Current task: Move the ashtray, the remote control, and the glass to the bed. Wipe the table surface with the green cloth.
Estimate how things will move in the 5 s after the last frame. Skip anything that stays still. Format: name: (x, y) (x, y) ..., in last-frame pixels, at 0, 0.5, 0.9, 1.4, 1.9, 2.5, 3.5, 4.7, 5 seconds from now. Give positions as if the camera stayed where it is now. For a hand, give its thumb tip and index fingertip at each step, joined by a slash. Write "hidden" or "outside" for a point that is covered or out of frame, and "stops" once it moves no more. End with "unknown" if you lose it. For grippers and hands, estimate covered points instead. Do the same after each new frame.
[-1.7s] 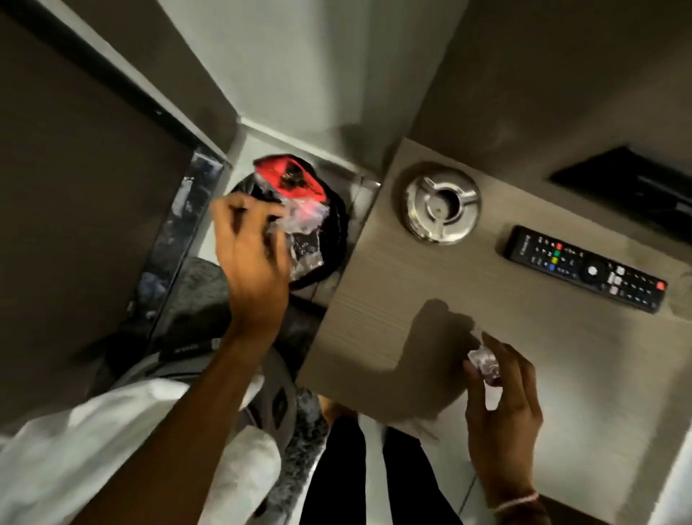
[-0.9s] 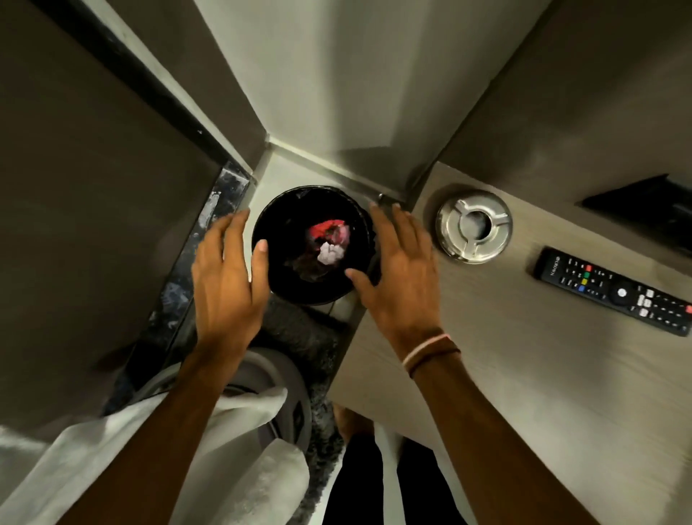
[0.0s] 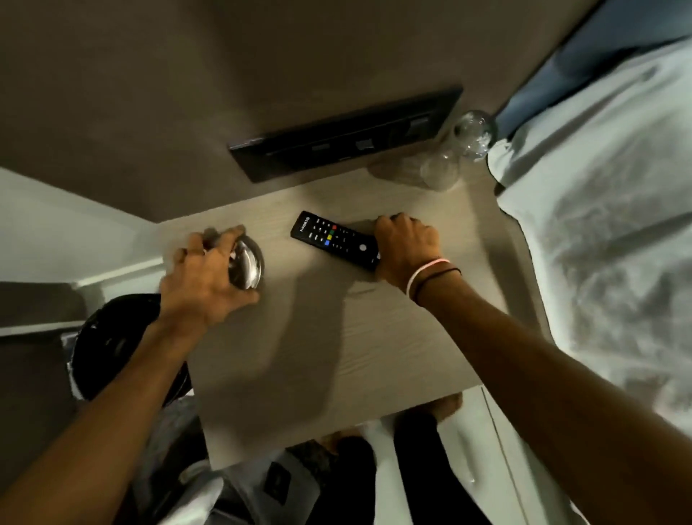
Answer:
round steel ashtray: (234, 263) (516, 225) outside outside stops
black remote control: (355, 246) (608, 320) outside outside stops
clear drinking glass: (458, 149) (458, 149) (458, 149) (458, 149) (458, 149) outside hidden hidden hidden
green cloth: hidden hidden hidden hidden hidden hidden hidden outside (454, 429)
left hand: (259, 299)/(238, 225) (598, 305)/(570, 169) outside outside (476, 220)/(428, 124) outside (448, 481)/(327, 403) outside (403, 451)/(366, 412)
right hand: (381, 254)/(383, 228) (624, 368)/(623, 366) outside outside (453, 174)/(483, 111) outside (480, 392)/(494, 264) outside (500, 411)/(528, 410)

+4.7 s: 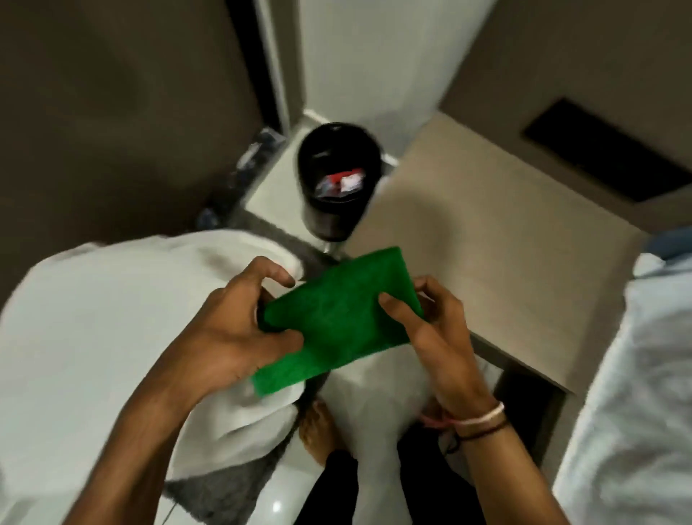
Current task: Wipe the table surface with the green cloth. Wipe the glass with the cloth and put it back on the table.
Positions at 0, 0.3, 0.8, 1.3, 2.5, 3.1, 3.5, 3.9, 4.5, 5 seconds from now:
clear drinking glass: hidden hidden hidden hidden hidden hidden outside outside outside (636, 239)
green cloth: (336, 318) (560, 331) (553, 324) (575, 206) (557, 277) (435, 189) stops
left hand: (300, 346)/(296, 292) (534, 304)/(534, 267) (514, 348)/(539, 317) (547, 226)/(561, 194) (447, 193)/(456, 172) (464, 157)/(464, 121) outside outside outside outside/(674, 168)
right hand: (380, 298)/(391, 299) (600, 341)/(610, 361) (563, 346)/(573, 329) (570, 219)/(585, 211) (527, 266)/(557, 249) (480, 189)/(503, 168) outside outside outside (664, 231)/(643, 252)

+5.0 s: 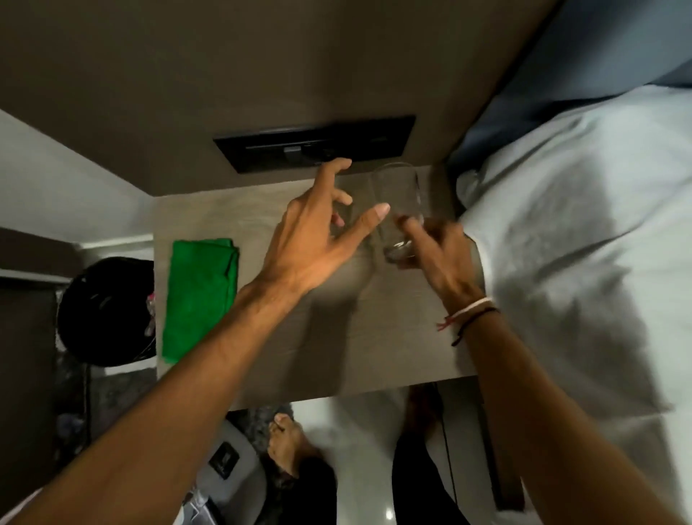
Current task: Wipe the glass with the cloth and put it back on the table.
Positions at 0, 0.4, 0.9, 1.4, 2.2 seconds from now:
clear drinking glass: (398, 213) (377, 217) (321, 269) (327, 256) (338, 279)
green cloth: (199, 294) (199, 294) (208, 283) (291, 270) (297, 287)
left hand: (382, 205)/(344, 156) (269, 226)/(249, 201) (207, 283)/(194, 258) (256, 325)/(290, 270) (252, 325)/(294, 278)
right hand: (395, 213)/(398, 241) (367, 220)/(369, 236) (304, 287)/(310, 279) (327, 263)/(300, 261) (339, 285)/(318, 273)

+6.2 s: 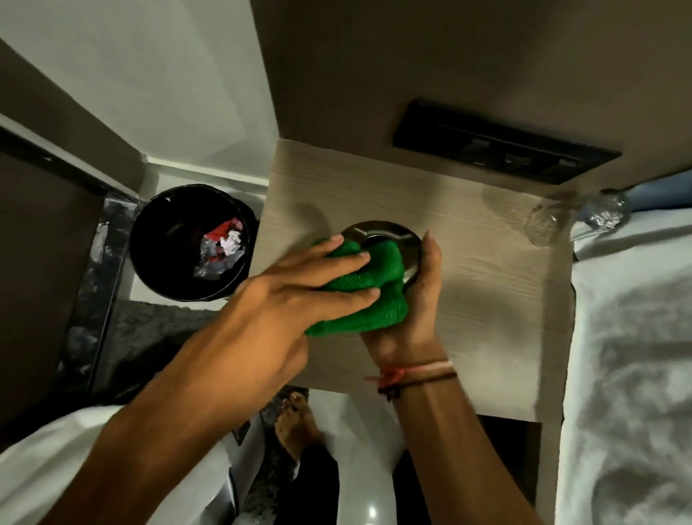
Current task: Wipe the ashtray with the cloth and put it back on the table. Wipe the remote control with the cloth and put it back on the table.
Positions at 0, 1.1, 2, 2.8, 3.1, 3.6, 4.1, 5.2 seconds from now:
round steel ashtray: (381, 255) (324, 177) stops
black remote control: hidden outside outside (642, 323) (454, 349) (487, 257) (470, 207) hidden
green cloth: (360, 288) (630, 329) outside (618, 476) (475, 177) (448, 354) (403, 308) outside
left hand: (295, 322)/(369, 289) (535, 343)/(654, 297) outside (514, 472)/(665, 457) (379, 227)/(470, 171) (392, 382)/(454, 357) (353, 351)/(410, 302) outside
right hand: (427, 234)/(356, 234) (607, 282)/(610, 279) outside (524, 286)/(506, 271) (468, 283)/(412, 261) (504, 242)/(462, 232) (474, 217)/(468, 225) outside

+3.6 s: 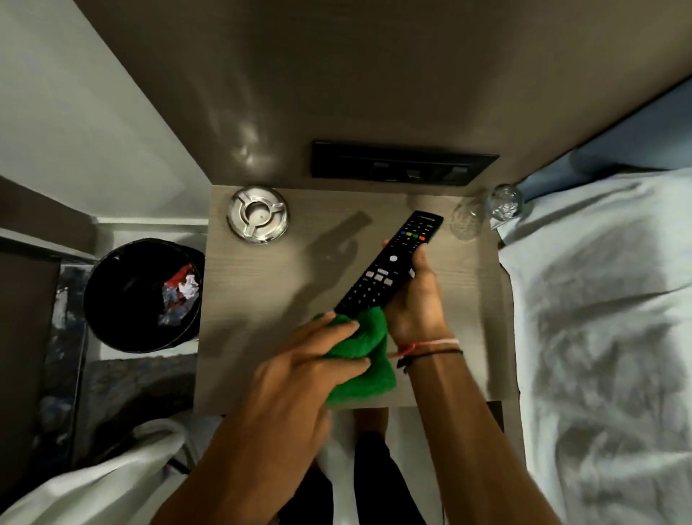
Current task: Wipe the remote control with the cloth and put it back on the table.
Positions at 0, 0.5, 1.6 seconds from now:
black remote control: (389, 266) (386, 220) hidden
green cloth: (359, 357) (326, 324) outside
left hand: (311, 392)/(367, 359) (285, 371)/(333, 317) outside
right hand: (417, 246)/(384, 243) (398, 226)/(398, 233) outside

